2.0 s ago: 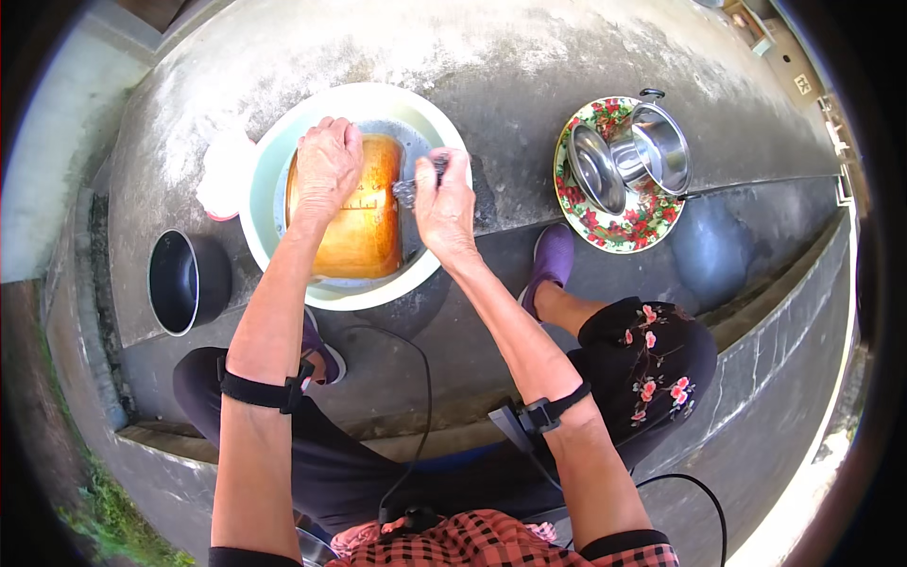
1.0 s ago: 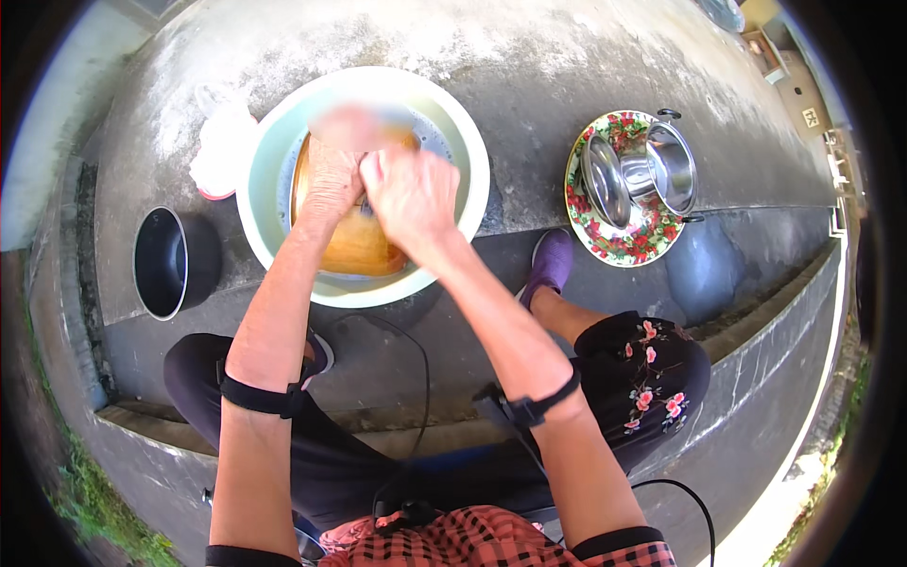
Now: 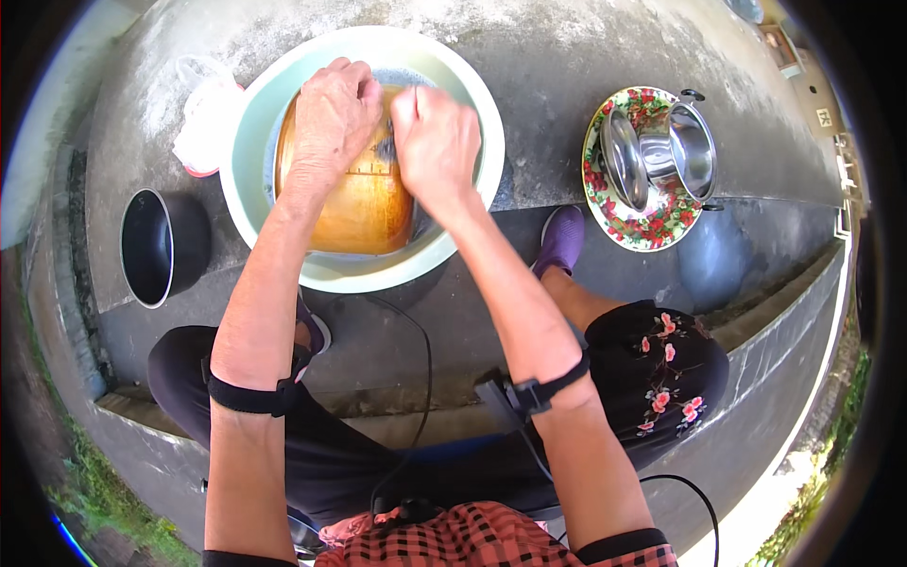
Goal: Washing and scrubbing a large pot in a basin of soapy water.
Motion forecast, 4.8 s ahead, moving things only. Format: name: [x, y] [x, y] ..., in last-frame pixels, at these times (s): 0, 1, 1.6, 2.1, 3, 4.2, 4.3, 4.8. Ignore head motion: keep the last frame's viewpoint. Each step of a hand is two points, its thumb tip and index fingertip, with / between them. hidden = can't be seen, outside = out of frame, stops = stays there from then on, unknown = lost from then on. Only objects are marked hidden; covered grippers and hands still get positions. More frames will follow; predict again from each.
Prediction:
steel wool scrubber: [391, 147] [404, 130] [394, 166] [407, 128] hidden [413, 118] [375, 187] [392, 144]
left hand: [368, 86]/[362, 88] [367, 86]/[360, 91] [365, 81]/[356, 87] [363, 75]/[358, 78] [373, 70]/[366, 77] [400, 49]/[388, 77] [382, 47]/[375, 74] [374, 36]/[381, 59]
right hand: [406, 105]/[412, 119] [423, 103]/[418, 121] [416, 135]/[417, 156] [417, 102]/[417, 122] [411, 79]/[413, 91] [419, 91]/[423, 103] [379, 129]/[393, 139] [384, 110]/[398, 117]

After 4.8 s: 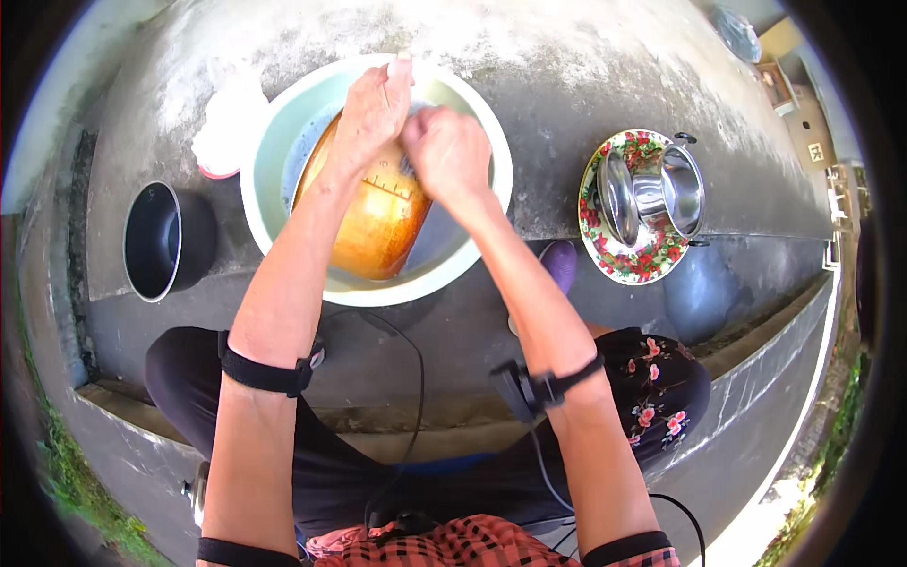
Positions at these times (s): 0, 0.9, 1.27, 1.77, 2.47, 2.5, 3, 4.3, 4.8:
golden metal cooker pot: [366, 196] [369, 186] [370, 185] [362, 192] [377, 186] [378, 184] [377, 191] [385, 152] [383, 158]
steel wool scrubber: [410, 164] [397, 177] [376, 217] [379, 186] [356, 153] [356, 152] [342, 131] [423, 168] [432, 120]
left hand: [406, 58]/[407, 80] [323, 139]/[328, 149] [333, 124]/[334, 142] [334, 128]/[337, 142] [323, 164]/[336, 184] [323, 163]/[336, 182] [329, 145]/[340, 170] [343, 86]/[339, 84] [352, 86]/[347, 92]
right hand: [405, 130]/[417, 139] [402, 127]/[414, 138] [366, 157]/[382, 165] [370, 143]/[389, 146] [323, 142]/[344, 139] [326, 142]/[345, 138] [344, 101]/[361, 109] [442, 127]/[451, 136] [451, 93]/[457, 106]

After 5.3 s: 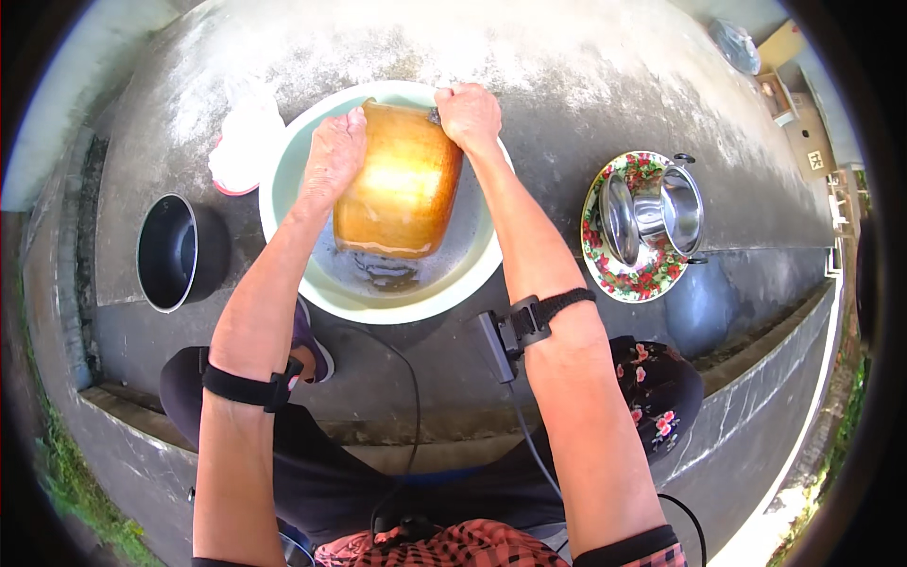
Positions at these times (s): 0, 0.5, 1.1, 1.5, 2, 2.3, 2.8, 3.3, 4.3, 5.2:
steel wool scrubber: [438, 115] [440, 125] [440, 119] [426, 189] [405, 220] [438, 117] [427, 119] [427, 166] [392, 222] [415, 111]
left hand: [358, 107]/[356, 118] [352, 102]/[348, 115] [349, 103]/[347, 114] [345, 106]/[343, 113] [347, 106]/[345, 119] [352, 103]/[352, 115] [342, 119]/[343, 112] [345, 110]/[343, 113] [344, 122]/[349, 139] [353, 149]/[363, 174]
right hand: [452, 92]/[454, 103] [455, 100]/[458, 115] [450, 93]/[452, 110] [443, 147]/[448, 160] [411, 170]/[425, 180] [444, 93]/[450, 104] [440, 97]/[445, 107] [438, 131]/[446, 144] [386, 166]/[402, 175] [418, 92]/[424, 103]

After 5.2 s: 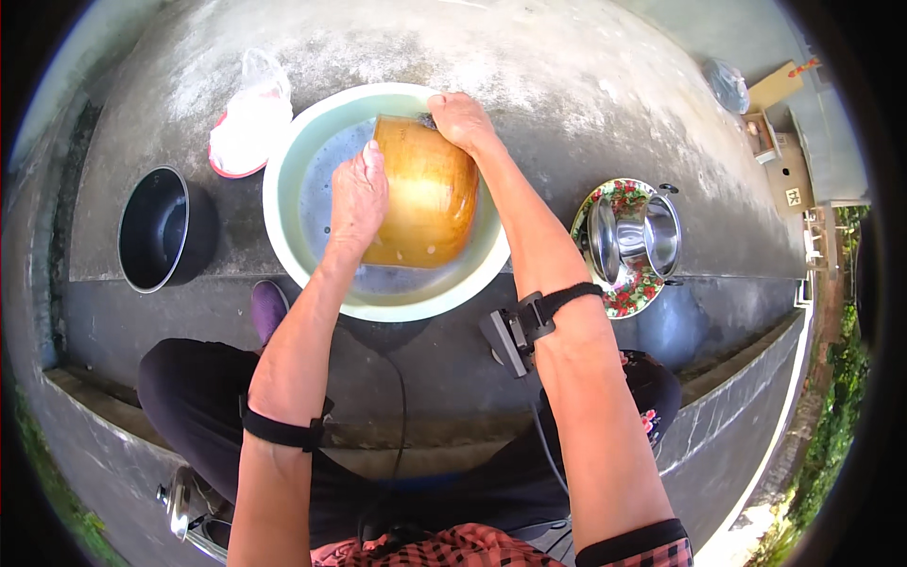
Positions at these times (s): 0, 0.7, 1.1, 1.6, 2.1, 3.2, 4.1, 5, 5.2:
golden metal cooker pot: [419, 193] [417, 183] [414, 184] [411, 177] [405, 180] [418, 178] [407, 173] [420, 172] [419, 172]
steel wool scrubber: [432, 119] [425, 130] [412, 192] [396, 196] [394, 157] [393, 103] [400, 172] [392, 106] [376, 168]
left hand: [377, 145]/[380, 172] [378, 181]/[375, 193] [372, 129]/[371, 146] [377, 115]/[379, 132] [368, 116]/[372, 134] [378, 124]/[381, 154] [364, 132]/[382, 158] [374, 240]/[380, 213] [373, 242]/[382, 216]
right hand: [440, 101]/[440, 112] [442, 109]/[452, 112] [420, 155]/[430, 142] [406, 174]/[413, 142] [405, 146]/[407, 118] [397, 99]/[396, 100] [390, 161]/[395, 153] [399, 93]/[408, 93] [387, 169]/[390, 161]

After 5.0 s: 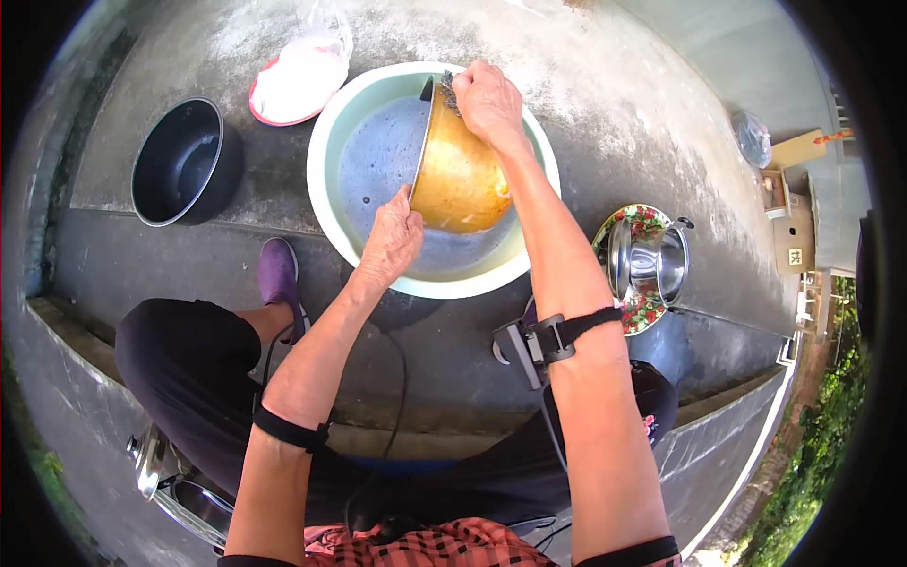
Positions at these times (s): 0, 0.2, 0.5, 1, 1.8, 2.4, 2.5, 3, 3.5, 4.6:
steel wool scrubber: [449, 89] [429, 143] [432, 101] [416, 192] [488, 97] [456, 98] [469, 92] [427, 88] [465, 182] [439, 146]
left hand: [406, 215]/[415, 190] [402, 217]/[416, 193] [403, 222]/[423, 196] [400, 213]/[425, 186] [404, 225]/[430, 195] [412, 195]/[429, 189] [414, 214]/[426, 213] [408, 227]/[412, 233] [431, 232]/[425, 242] [437, 230]/[435, 241]
right hand: [460, 79]/[466, 81] [439, 147]/[445, 139] [436, 112]/[444, 105] [426, 179]/[425, 175] [496, 87]/[492, 98] [473, 93]/[465, 96] [484, 81]/[477, 90] [442, 82]/[441, 85] [484, 160]/[479, 159] [472, 131]/[465, 136]

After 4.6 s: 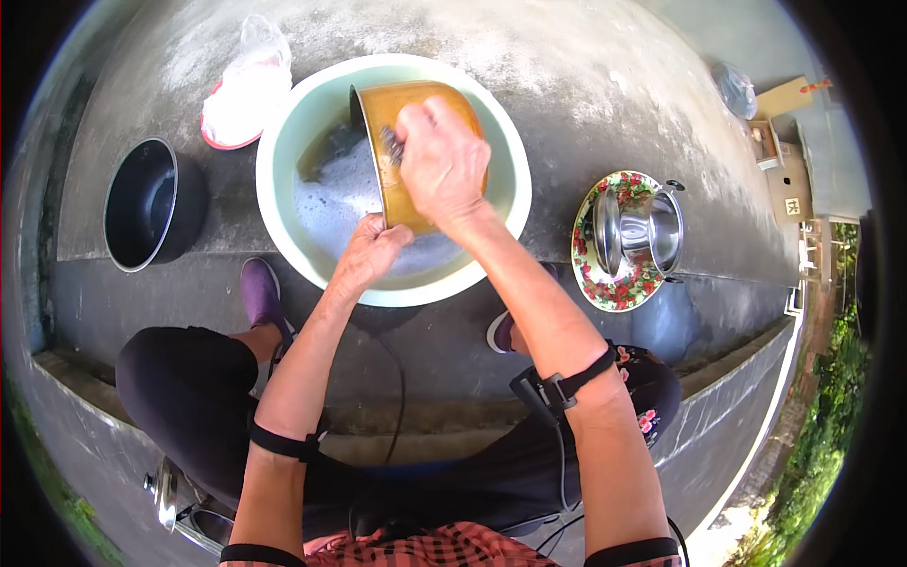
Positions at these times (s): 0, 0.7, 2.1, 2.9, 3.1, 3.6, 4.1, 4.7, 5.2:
golden metal cooker pot: [422, 156] [404, 159] [406, 151] [420, 159] [400, 156] [420, 161] [423, 159] [411, 157] [408, 154]
steel wool scrubber: [394, 145] [436, 170] [427, 143] [450, 84] [420, 136] [449, 88] [457, 90] [457, 92] [456, 122]
left hand: [410, 231]/[409, 243] [379, 85]/[372, 91] [378, 77]/[374, 91] [392, 83]/[384, 93] [375, 79]/[368, 90] [384, 81]/[378, 95] [386, 79]/[377, 96] [373, 77]/[364, 90] [372, 76]/[366, 90]
right hand: [427, 121]/[420, 128] [463, 159]/[463, 160] [452, 129]/[449, 134] [472, 72]/[469, 78] [451, 121]/[443, 128] [466, 78]/[465, 79] [477, 78]/[468, 83] [479, 86]/[467, 88] [486, 109]/[474, 115]

